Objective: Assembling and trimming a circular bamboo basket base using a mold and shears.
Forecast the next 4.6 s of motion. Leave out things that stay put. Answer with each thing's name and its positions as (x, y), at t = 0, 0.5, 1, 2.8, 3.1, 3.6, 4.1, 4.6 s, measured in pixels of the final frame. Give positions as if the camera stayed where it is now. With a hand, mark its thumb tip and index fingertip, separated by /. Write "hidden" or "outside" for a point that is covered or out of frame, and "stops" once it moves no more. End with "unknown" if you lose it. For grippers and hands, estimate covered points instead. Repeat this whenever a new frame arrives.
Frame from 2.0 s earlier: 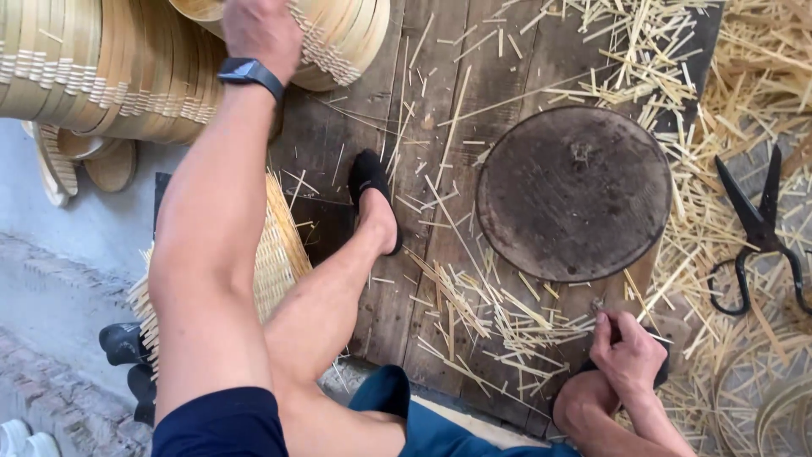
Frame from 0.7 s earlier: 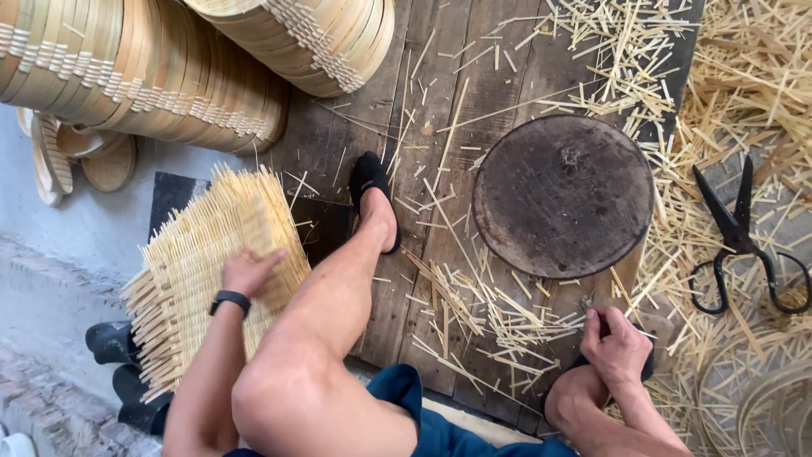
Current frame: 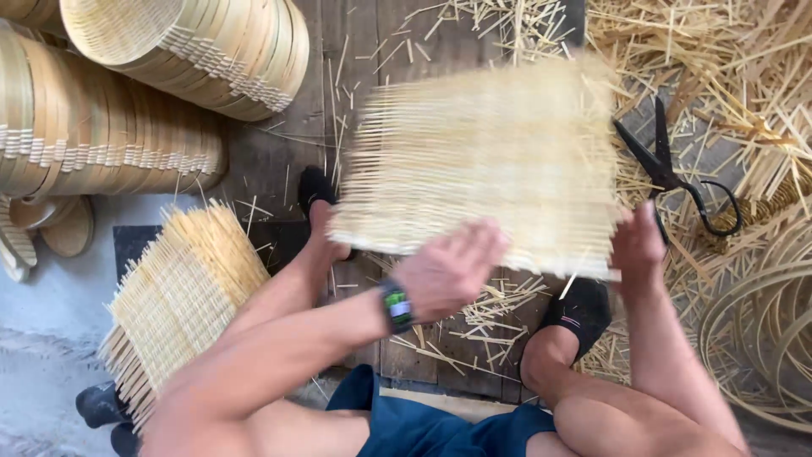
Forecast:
woven bamboo mat: (480, 171) (502, 166) (498, 168) (508, 164) stops
thin bamboo hoop: hidden hidden hidden hidden (634, 119) (526, 141) (501, 168) (509, 167)
left hand: (476, 261)/(496, 229) (413, 175)/(392, 164) (416, 182)/(406, 169) (560, 113)/(566, 91) (451, 95)/(480, 90) (401, 105)/(415, 122) (416, 160)/(411, 145) (426, 168)/(421, 161)
right hand: (639, 203)/(597, 204) (573, 185)/(584, 171) (575, 183)/(586, 173) unknown

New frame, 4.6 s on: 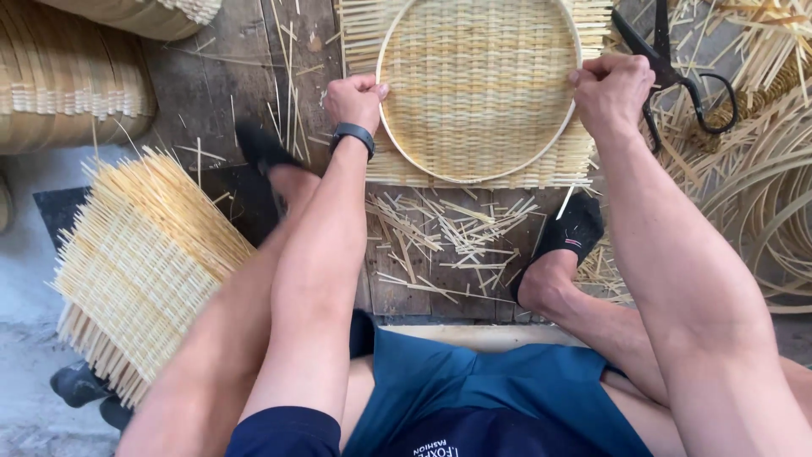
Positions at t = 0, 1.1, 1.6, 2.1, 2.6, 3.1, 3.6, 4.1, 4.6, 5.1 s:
woven bamboo mat: (476, 83) (476, 83) (491, 73) (477, 78) (467, 90) (462, 92) (460, 98) (456, 56) (449, 76) (486, 69)
thin bamboo hoop: (480, 79) (477, 89) (491, 70) (481, 76) (468, 88) (463, 90) (460, 97) (456, 58) (449, 76) (491, 76)
left hand: (384, 89)/(376, 80) (381, 95)/(373, 87) outside outside outside outside/(444, 5) outside/(406, 24) (320, 41)/(331, 57) (365, 53)/(355, 59) (333, 32)/(378, 27)
right hand: (578, 71)/(585, 65) (560, 87)/(576, 72) (441, 159)/(440, 122) (463, 95)/(462, 66) outside outside/(523, 27) outside/(530, 31) outside (542, 78)/(553, 80) (660, 35)/(609, 50)

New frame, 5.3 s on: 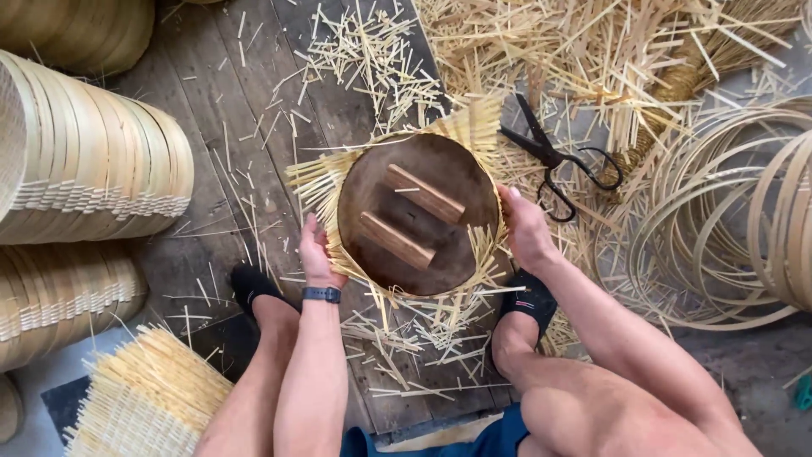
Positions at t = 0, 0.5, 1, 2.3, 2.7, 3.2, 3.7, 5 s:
round dark wooden mold: (416, 213) (408, 230) (402, 229) (418, 235) (411, 232) (411, 231) (416, 235) (417, 235)
woven bamboo mat: (414, 211) (410, 231) (404, 230) (418, 236) stops
thin bamboo hoop: (416, 213) (410, 231) (404, 230) (418, 236) stops
large black shears: (551, 156) (542, 172) (571, 212) (521, 182) (511, 176) (508, 179) (506, 187) (488, 180)
left hand: (310, 217)/(335, 211) (435, 210)/(380, 194) (439, 238)/(369, 187) (441, 268)/(412, 188) (447, 257)/(394, 199) (440, 250)/(369, 208) (437, 269)/(386, 204) (456, 247)/(397, 201)
right hand: (512, 189)/(489, 187) (560, 210)/(585, 177) (563, 226)/(594, 235) (538, 190)/(560, 181) (526, 185)/(552, 186) (526, 190)/(541, 186) (523, 198)/(541, 195) (504, 199)/(530, 171)

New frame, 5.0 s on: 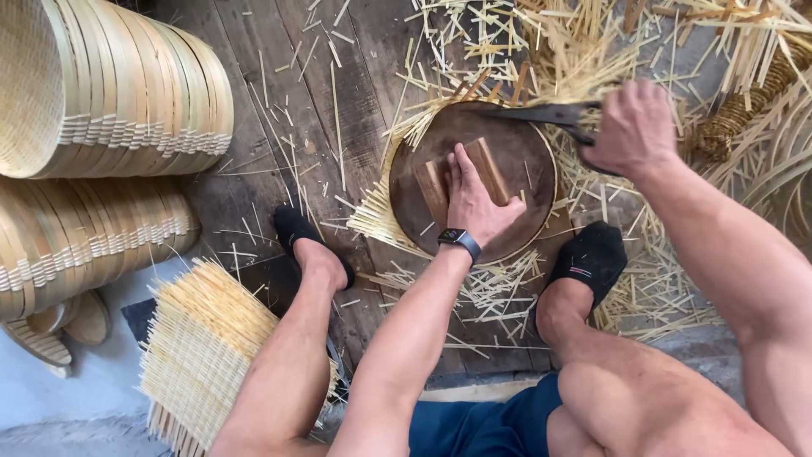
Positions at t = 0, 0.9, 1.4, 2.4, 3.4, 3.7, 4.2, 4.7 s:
large black shears: (566, 116) (583, 134) (588, 128) (574, 115) (580, 124) (587, 123) (582, 120) (568, 112)
left hand: (517, 198)/(452, 142) (510, 214)/(468, 144) (498, 230)/(487, 151) (472, 227)/(506, 189) (514, 184)/(438, 167) (517, 188)/(449, 164) (508, 214)/(459, 161) (497, 237)/(475, 169)
right hand: (583, 140)/(625, 105) (602, 152)/(636, 136) (604, 146)/(636, 121) (591, 145)/(637, 108) (588, 146)/(637, 114) (604, 136)/(642, 129) (618, 135)/(642, 121) (594, 129)/(628, 136)

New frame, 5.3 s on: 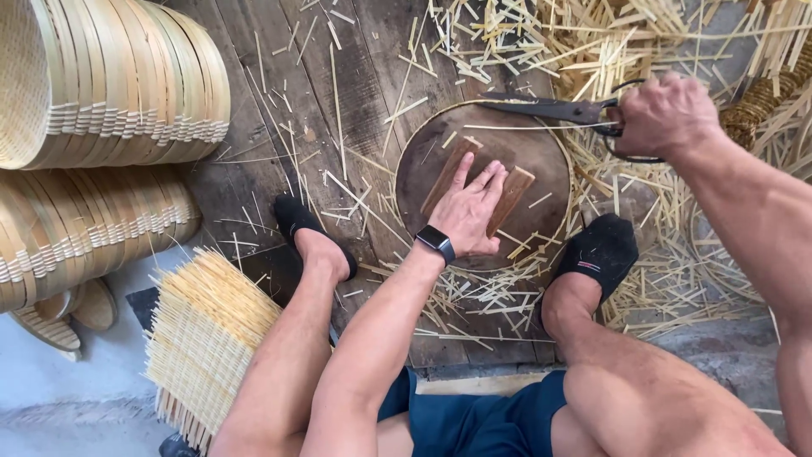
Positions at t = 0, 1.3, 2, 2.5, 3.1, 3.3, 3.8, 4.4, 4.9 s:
round dark wooden mold: (482, 185) (486, 195) (501, 191) (493, 198) (496, 160) (497, 158) (494, 144) (513, 98) (485, 141)
thin bamboo hoop: (482, 185) (486, 195) (502, 190) (492, 198) (493, 162) (495, 160) (493, 147) (501, 106) (478, 150)
large black shears: (586, 113) (683, 41) (720, 53) stops
left hand: (493, 245)/(499, 169) (504, 176)/(504, 159) (510, 112)/(493, 110) (412, 192)/(411, 195) (439, 225)/(448, 217) (455, 223)/(459, 217) (477, 229)/(462, 215) (436, 202)/(411, 165) (419, 156)/(422, 118)
right hand: (627, 132)/(645, 123) (687, 91)/(755, 67) (566, 164)/(580, 165) (564, 196)/(582, 200) (569, 199)/(565, 209) (569, 189)/(568, 202) (566, 177)/(566, 188) (553, 94)/(528, 95) (480, 151)/(467, 146)

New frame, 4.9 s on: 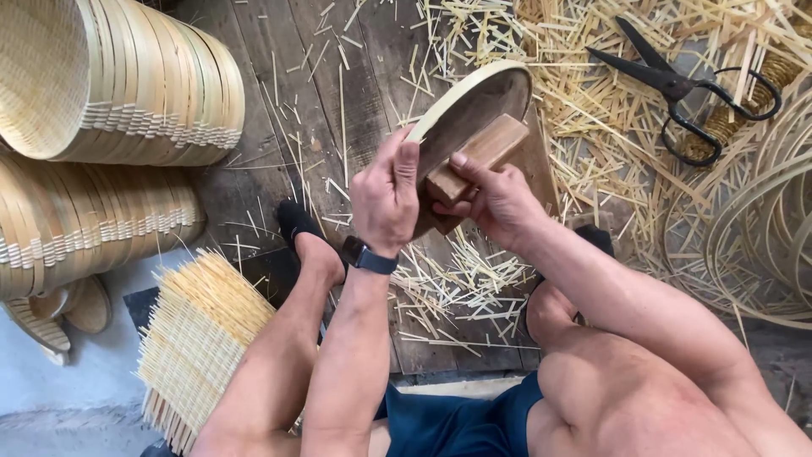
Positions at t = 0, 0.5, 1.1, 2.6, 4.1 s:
round dark wooden mold: (467, 150) (476, 170) (458, 151) (420, 136) (420, 136)
woven bamboo mat: hidden (442, 143) (373, 130) (62, 136) (56, 105)
thin bamboo hoop: (459, 142) (436, 143) (369, 130) (58, 137) (56, 105)
woven bamboo mat: (203, 343) (203, 343) (203, 343) (203, 343) (179, 358)
left hand: (410, 149)/(413, 123) (381, 149)/(384, 124) (250, 117)/(274, 122) (95, 107)/(100, 105) (301, 255)/(269, 240)
right hand: (463, 156)/(452, 157) (498, 189)/(483, 174) (515, 184)/(484, 192) (533, 228)/(539, 227) (524, 233)/(530, 228)

